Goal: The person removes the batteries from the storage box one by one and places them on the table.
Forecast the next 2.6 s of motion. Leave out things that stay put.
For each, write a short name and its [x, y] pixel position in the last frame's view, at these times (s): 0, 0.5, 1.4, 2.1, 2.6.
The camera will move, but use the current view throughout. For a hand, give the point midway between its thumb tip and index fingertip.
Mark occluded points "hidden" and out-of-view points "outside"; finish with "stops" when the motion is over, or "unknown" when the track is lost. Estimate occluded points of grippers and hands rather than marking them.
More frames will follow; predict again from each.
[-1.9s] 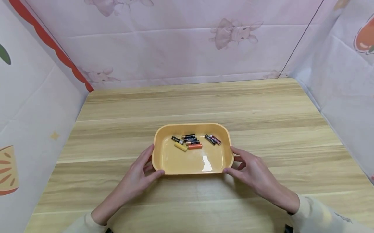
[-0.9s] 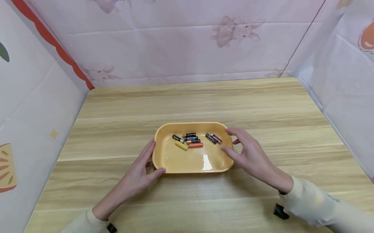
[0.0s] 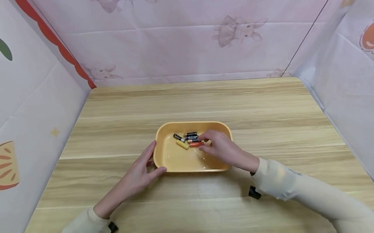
orange battery: [196, 145] [196, 145] [195, 147] [195, 147] [209, 122]
right hand: [196, 144] [195, 147] [192, 149] [194, 151] [205, 126]

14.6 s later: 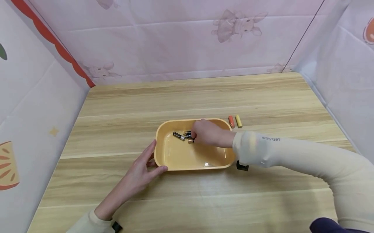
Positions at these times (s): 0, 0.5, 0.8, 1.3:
black battery with copper end: [193, 141] [193, 142] [191, 139] [205, 110]
right hand: [196, 139] [196, 140] [193, 141] [202, 115]

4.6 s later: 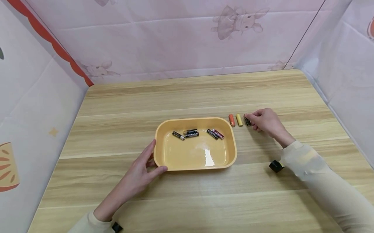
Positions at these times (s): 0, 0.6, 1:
right hand: [245, 119] [243, 109] [216, 110]

